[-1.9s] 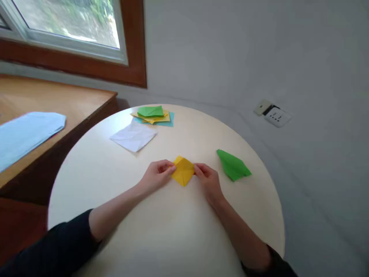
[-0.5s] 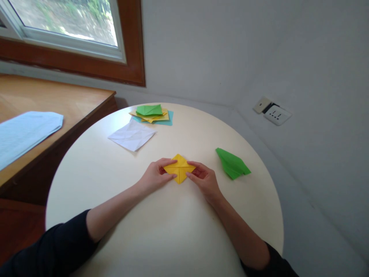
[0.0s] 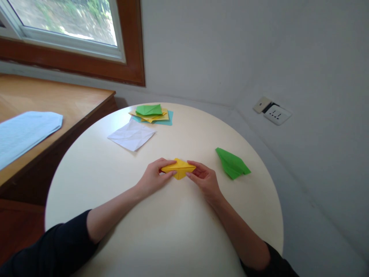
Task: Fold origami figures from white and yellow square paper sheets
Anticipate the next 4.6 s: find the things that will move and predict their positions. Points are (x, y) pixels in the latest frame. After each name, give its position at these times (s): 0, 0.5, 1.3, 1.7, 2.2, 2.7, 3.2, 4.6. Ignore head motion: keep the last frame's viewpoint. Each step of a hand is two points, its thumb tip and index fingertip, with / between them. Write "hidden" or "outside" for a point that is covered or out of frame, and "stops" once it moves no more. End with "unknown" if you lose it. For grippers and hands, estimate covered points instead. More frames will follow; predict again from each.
left hand: (176, 171)/(178, 163) (177, 169)/(175, 175) (179, 168)/(174, 176) (182, 177)/(173, 178) (177, 172)/(176, 169) (179, 169)/(176, 163) (176, 174)/(180, 159) (182, 172)/(179, 171)
right hand: (186, 174)/(186, 162) (187, 171)/(188, 168) (191, 168)/(191, 174) (191, 168)/(192, 173) (187, 172)/(184, 172) (184, 174)/(183, 172) (185, 173)/(183, 167) (186, 170)/(184, 169)

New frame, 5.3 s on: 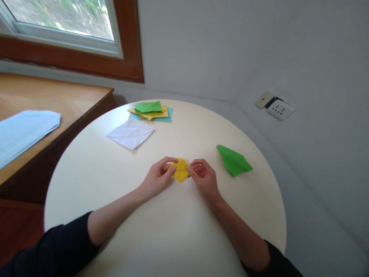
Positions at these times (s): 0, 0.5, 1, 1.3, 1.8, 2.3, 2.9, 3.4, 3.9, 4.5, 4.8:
left hand: (180, 167)/(180, 164) (172, 170)/(179, 161) (177, 164)/(180, 169) (177, 166)/(180, 170) (178, 168)/(184, 166) (179, 172)/(183, 169) (179, 174)/(180, 166) (179, 171)/(180, 169) (179, 169)/(179, 158) (178, 166)/(175, 160) (176, 164)/(174, 162)
right hand: (187, 167)/(190, 166) (189, 174)/(186, 160) (188, 168)/(185, 166) (187, 169)/(184, 168) (190, 169)/(187, 165) (192, 170)/(188, 168) (186, 175)/(186, 165) (185, 171)/(185, 167) (185, 172)/(184, 160) (184, 177)/(181, 159) (182, 177)/(180, 165)

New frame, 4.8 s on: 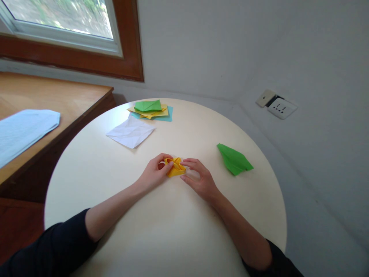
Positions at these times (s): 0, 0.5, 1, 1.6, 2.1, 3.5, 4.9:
yellow origami boat: (176, 166) (175, 165) (174, 164) (172, 162) (174, 163) (213, 153) (212, 149)
white square paper sheet: (131, 132) (131, 132) (131, 132) (131, 132) (131, 132) (131, 132) (149, 150)
left hand: (176, 162)/(174, 161) (172, 158)/(173, 158) (169, 155)/(171, 156) (164, 151)/(167, 155) (164, 151)/(167, 149) (168, 156)/(168, 157) (148, 150)/(152, 148)
right hand: (182, 176)/(180, 164) (187, 175)/(184, 174) (188, 175)/(183, 174) (187, 175)/(183, 172) (188, 172)/(184, 170) (176, 182)/(169, 169) (188, 151)/(187, 145)

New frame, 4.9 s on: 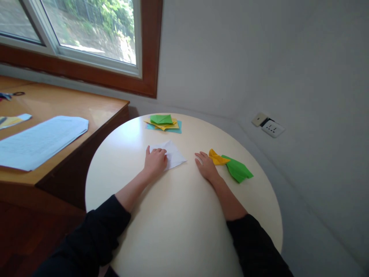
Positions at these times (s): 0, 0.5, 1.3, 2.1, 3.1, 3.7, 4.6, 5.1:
yellow origami boat: (217, 158) (219, 153) (225, 153) stops
white square paper sheet: (167, 155) (168, 154) (182, 164) (189, 172) (187, 172) (186, 172) (185, 171) (184, 169)
left hand: (165, 156)/(167, 155) (171, 162)/(167, 153) (180, 174)/(182, 159) (180, 177)/(180, 156) (177, 169)/(182, 161) (178, 169)/(181, 165) (176, 165)/(175, 150) (178, 160)/(174, 149)
right hand: (196, 159)/(195, 154) (199, 149)/(197, 145) (198, 150)/(193, 145) (204, 165)/(202, 158) (188, 177)/(188, 163) (189, 176)/(187, 164) (193, 172)/(187, 164) (192, 172)/(186, 165)

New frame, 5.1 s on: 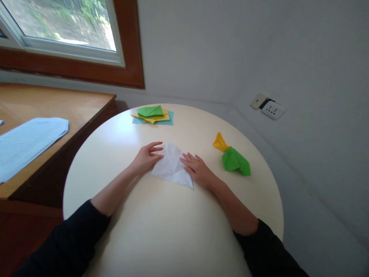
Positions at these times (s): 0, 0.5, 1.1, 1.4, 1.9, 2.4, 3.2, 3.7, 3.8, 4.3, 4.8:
white square paper sheet: (173, 165) (173, 166) (174, 164) (174, 157) (176, 156) (175, 154) (177, 154) (178, 155) (178, 155) (178, 156) (182, 159)
left hand: (166, 156)/(163, 143) (167, 159)/(167, 145) (168, 158)/(167, 155) (165, 152)/(163, 150) (165, 152)/(164, 149) (167, 153)/(165, 146) (173, 161)/(167, 139) (174, 162)/(168, 141) (175, 163)/(168, 141) (173, 158)/(172, 147) (175, 160)/(180, 153)
right hand: (185, 167)/(179, 159) (185, 166)/(179, 159) (185, 164)/(179, 159) (188, 159)/(190, 147) (189, 159)/(190, 148) (185, 164)/(189, 146) (188, 159)/(196, 143) (184, 162)/(193, 144) (184, 162)/(193, 144) (184, 164)/(186, 152) (183, 165)/(182, 156)

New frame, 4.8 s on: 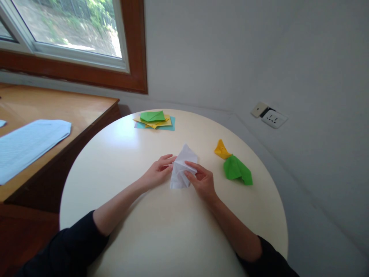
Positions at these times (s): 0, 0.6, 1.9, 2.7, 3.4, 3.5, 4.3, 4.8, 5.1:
white square paper sheet: (183, 166) (182, 172) (192, 155) (175, 159) (179, 169) (179, 169) (182, 167) (182, 167) (184, 163)
left hand: (177, 167)/(181, 160) (178, 172)/(181, 162) (164, 151)/(163, 144) (168, 157)/(168, 149) (174, 163)/(176, 156) (174, 164)/(176, 156) (174, 163)/(175, 154) (173, 162)/(174, 154) (170, 159)/(171, 150)
right hand: (185, 172)/(184, 162) (187, 171)/(185, 167) (195, 176)/(196, 159) (201, 164)/(202, 149) (190, 166)/(196, 150) (190, 166)/(196, 150) (194, 164)/(198, 151) (194, 164)/(198, 151) (197, 163)/(201, 152)

